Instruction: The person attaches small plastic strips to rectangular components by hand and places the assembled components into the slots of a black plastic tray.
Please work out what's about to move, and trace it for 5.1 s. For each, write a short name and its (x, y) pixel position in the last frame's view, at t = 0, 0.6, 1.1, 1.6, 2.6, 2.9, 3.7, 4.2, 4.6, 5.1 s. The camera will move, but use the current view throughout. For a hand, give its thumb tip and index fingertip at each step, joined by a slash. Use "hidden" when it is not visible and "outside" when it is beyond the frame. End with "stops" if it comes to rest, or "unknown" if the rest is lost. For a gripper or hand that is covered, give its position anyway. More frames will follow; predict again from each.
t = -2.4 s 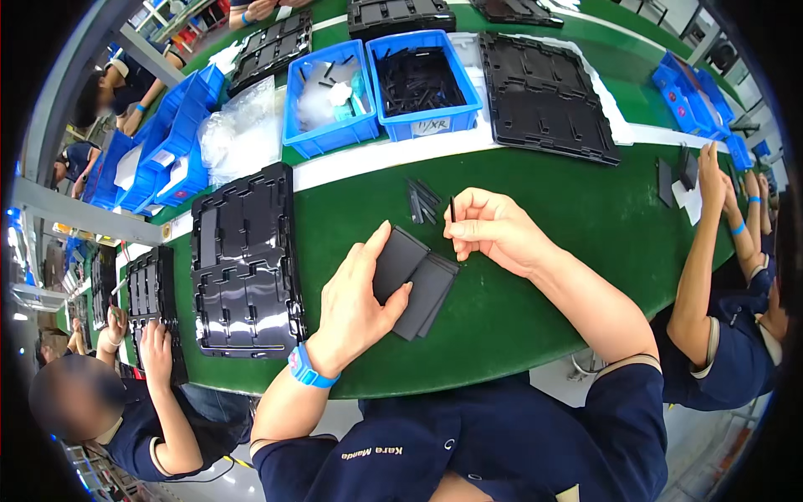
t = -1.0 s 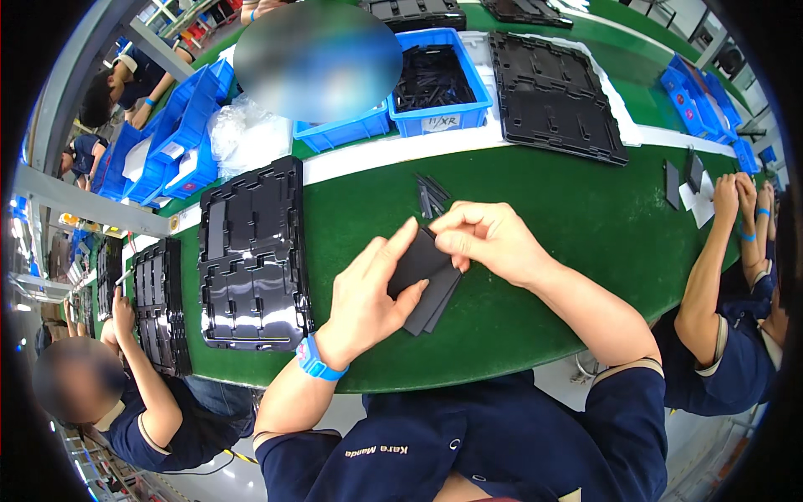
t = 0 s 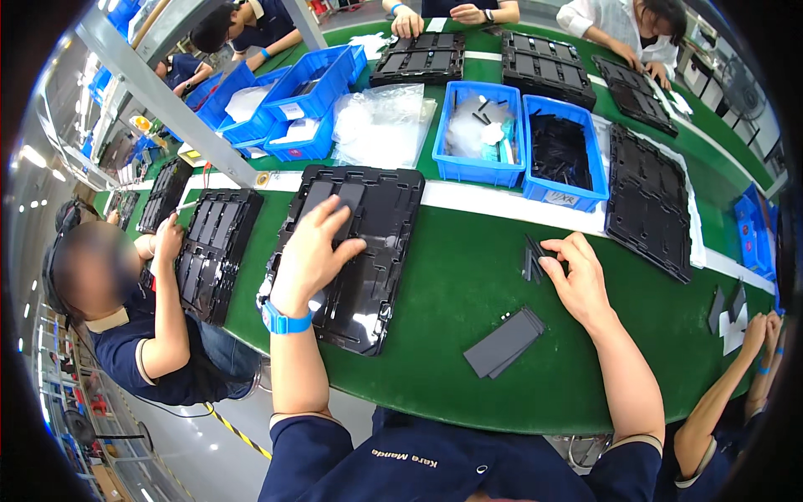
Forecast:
dark gray rectangular component: (502, 344) (502, 344) (513, 338) (492, 303) (505, 306) stops
small black plastic strip: hidden (539, 255) (541, 263) (543, 271) (527, 285) (524, 284) stops
left hand: (357, 245)/(342, 208) (483, 337)/(487, 295) (507, 361)/(530, 314) (494, 328)/(497, 263) (488, 323)/(517, 274) (483, 327)/(510, 277) (487, 321)/(505, 266) (483, 322)/(511, 268) stops
right hand: (541, 266)/(546, 248) (536, 263)/(547, 257) (564, 270)/(566, 263) (545, 281)/(546, 277) (528, 294)/(523, 285) (517, 297)/(511, 291) (521, 287)/(511, 284) (523, 287)/(516, 283) (523, 292)/(519, 286) (521, 294)/(518, 287)

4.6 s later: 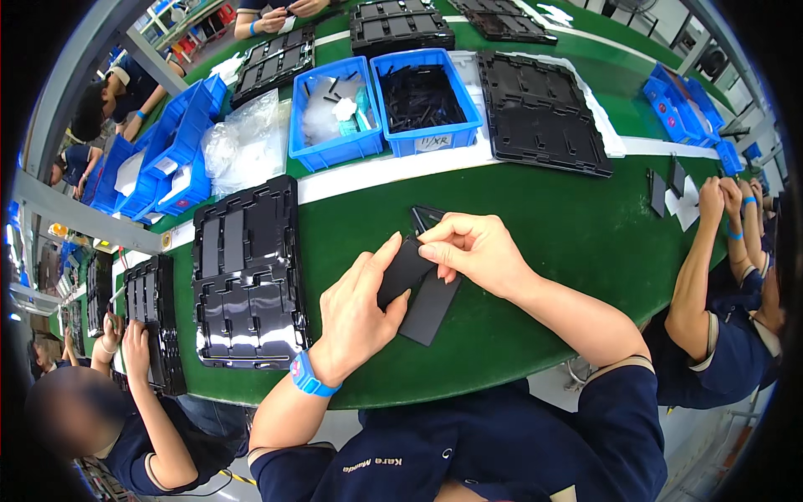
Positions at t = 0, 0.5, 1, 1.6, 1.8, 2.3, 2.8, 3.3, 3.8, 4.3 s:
dark gray rectangular component: (404, 271) (405, 272) (361, 248) (266, 226) stops
dark gray rectangular component: (429, 307) (429, 307) (429, 307) (429, 307) (429, 307) (429, 307) (435, 294) (454, 304) (411, 247) (425, 272)
small black plastic strip: hidden hidden hidden (441, 210) (438, 210) (434, 214) (435, 216) (434, 223) (433, 231) (432, 240)
left hand: (399, 294)/(396, 233) (398, 295)/(399, 235) (367, 276)/(343, 208) (269, 232)/(238, 211) (270, 247)/(248, 222) (375, 273)/(349, 243) (437, 328)/(431, 265) (433, 319)/(450, 256) (405, 251)/(401, 206) (423, 293)/(410, 234)
right hand: (422, 250)/(417, 246) (421, 253)/(417, 247) (444, 195)/(431, 192) (451, 216)/(445, 201) (448, 219)/(446, 204) (447, 219)/(450, 209) (450, 217)/(447, 209) (464, 201)/(472, 199) (543, 176)/(526, 173) (437, 252)/(432, 245)

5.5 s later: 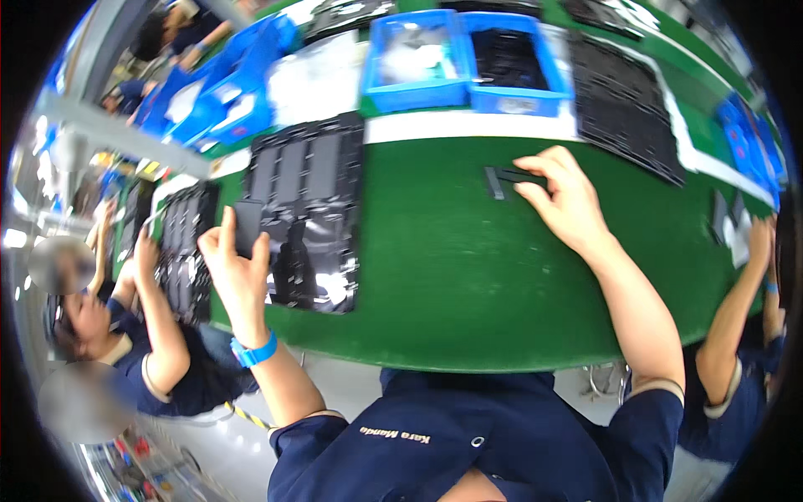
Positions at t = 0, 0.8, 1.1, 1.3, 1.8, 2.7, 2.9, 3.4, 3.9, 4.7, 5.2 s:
dark gray rectangular component: (247, 228) (251, 255) stops
dark gray rectangular component: hidden hidden hidden hidden (713, 215) (482, 276) (478, 277) (487, 265) (464, 223) (472, 229) (472, 234)
small black plastic strip: (519, 177) (518, 186) (533, 157) (573, 153) hidden hidden hidden (506, 183) (489, 194) (490, 203) (490, 209)
left hand: (259, 238)/(228, 207) (260, 273)/(249, 257) (346, 195)/(336, 148) (494, 301)/(516, 257) (473, 284)/(488, 249) (485, 296)/(480, 245) (489, 304)/(482, 243) (473, 284)/(485, 218) (458, 261)/(455, 183) (456, 259)/(472, 190) (457, 261)/(476, 195)
right hand: (520, 189)/(524, 166) (530, 192)/(535, 188) (537, 168)/(535, 162) (581, 162)/(570, 154) (716, 211)/(716, 212) (513, 337)/(512, 329) (512, 248)/(510, 245) (506, 191)/(505, 188) (497, 200)/(487, 192) (492, 210)/(486, 206) (492, 215)/(486, 212)

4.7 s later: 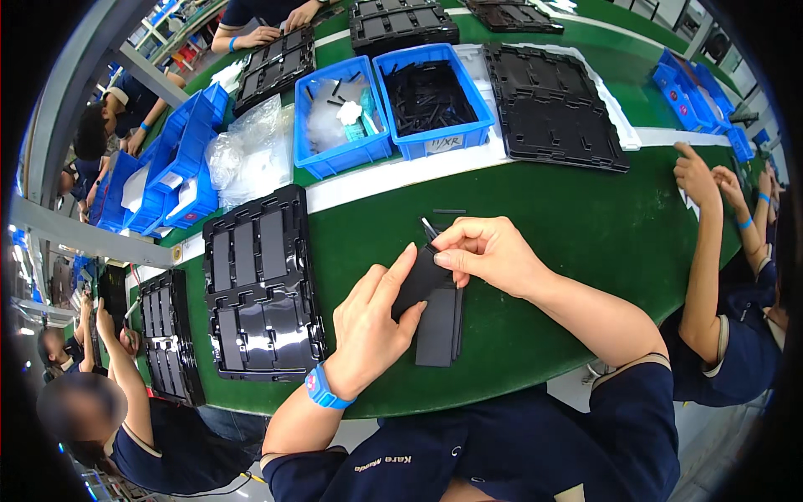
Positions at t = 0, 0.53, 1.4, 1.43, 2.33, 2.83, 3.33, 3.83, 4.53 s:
dark gray rectangular component: (419, 281) (420, 286) (363, 275) (352, 278) (256, 336) stops
dark gray rectangular component: (437, 329) (437, 329) (437, 329) (437, 329) (437, 329) (437, 329) (438, 312) (404, 282) (420, 288)
small black plastic strip: hidden hidden (446, 210) (446, 210) (454, 210) (455, 214) (455, 218) (448, 225) (435, 258)
left hand: (415, 306)/(413, 243) (416, 308)/(417, 248) (379, 297)/(343, 235) (365, 299)/(330, 242) (272, 344)/(250, 336) (410, 336)/(392, 288) (440, 332)/(438, 268) (422, 303)/(379, 240) (419, 308)/(417, 248)
right hand: (437, 256)/(430, 251) (437, 261)/(431, 258) (453, 215)/(449, 202) (455, 214)/(453, 204) (467, 210)/(471, 209) (465, 196)/(451, 180) (459, 217)/(452, 212) (451, 235)/(443, 230) (436, 268)/(437, 262)

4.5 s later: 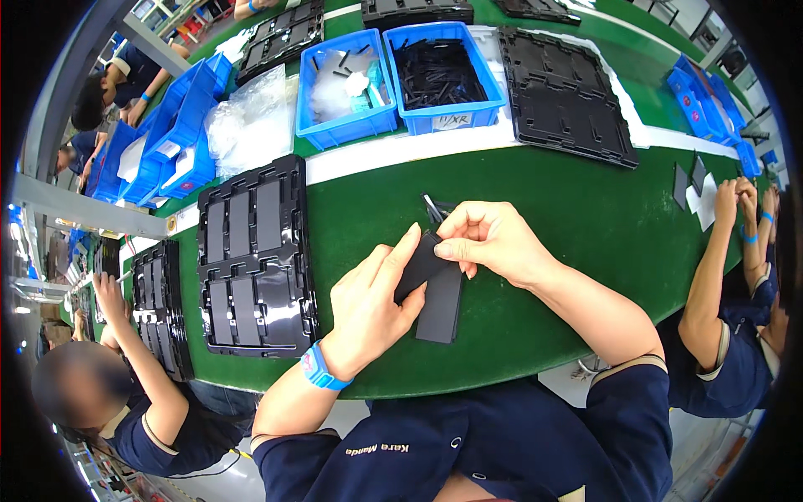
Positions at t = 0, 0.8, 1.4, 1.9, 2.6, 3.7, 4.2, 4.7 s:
dark gray rectangular component: (419, 266) (420, 267) (419, 270) (420, 270) (391, 251) (279, 307) stops
dark gray rectangular component: (439, 307) (439, 307) (439, 307) (439, 307) (439, 307) (439, 307) (439, 307) (440, 290)
small black plastic strip: hidden hidden hidden hidden hidden (462, 200) (450, 199) (462, 176)
left hand: (417, 287)/(419, 224) (420, 292)/(421, 225) (417, 296)/(421, 227) (416, 295)/(420, 228) (399, 275)/(378, 197) (256, 303)/(236, 282) (440, 303)/(427, 257) (452, 315)/(443, 252)

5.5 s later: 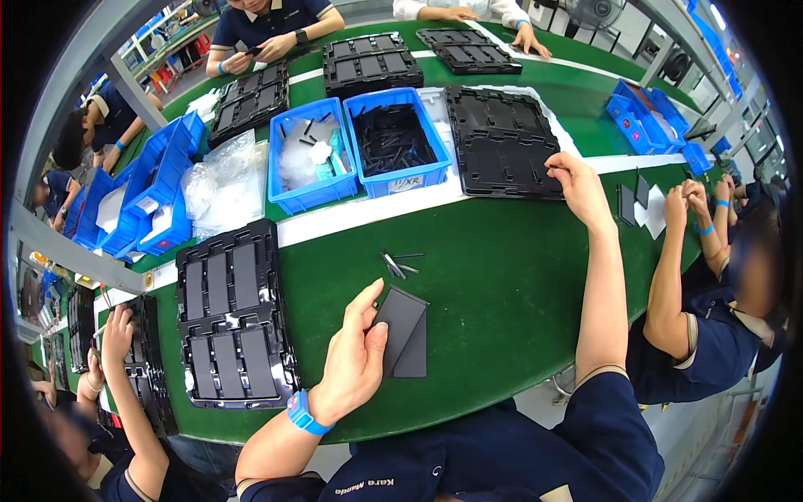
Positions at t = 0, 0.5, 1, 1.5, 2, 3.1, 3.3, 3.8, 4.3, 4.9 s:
dark gray rectangular component: (397, 326) (376, 316) (408, 333) (445, 365) hidden (448, 361) (436, 352) (407, 323) (403, 324) (400, 318)
black plastic slotted tray: (504, 141) (504, 141) (503, 132) (346, 190) (215, 324) (236, 317) stops
left hand: (379, 327)/(374, 279) (379, 321)/(355, 269) (417, 359)/(398, 287) (443, 391)/(456, 329) (446, 391)/(460, 347) (435, 382)/(453, 329) (427, 377)/(445, 322) (409, 351)/(397, 286) (402, 352)/(393, 291) (404, 342)/(390, 282)
right hand: (557, 169)/(552, 162) (534, 201)/(538, 183) (538, 186)/(543, 173) (423, 259)/(425, 242) (251, 404)/(245, 377) (264, 322)/(261, 293) (326, 264)/(296, 254) (459, 249)/(463, 243) (439, 276)/(435, 268) (462, 259)/(462, 251)

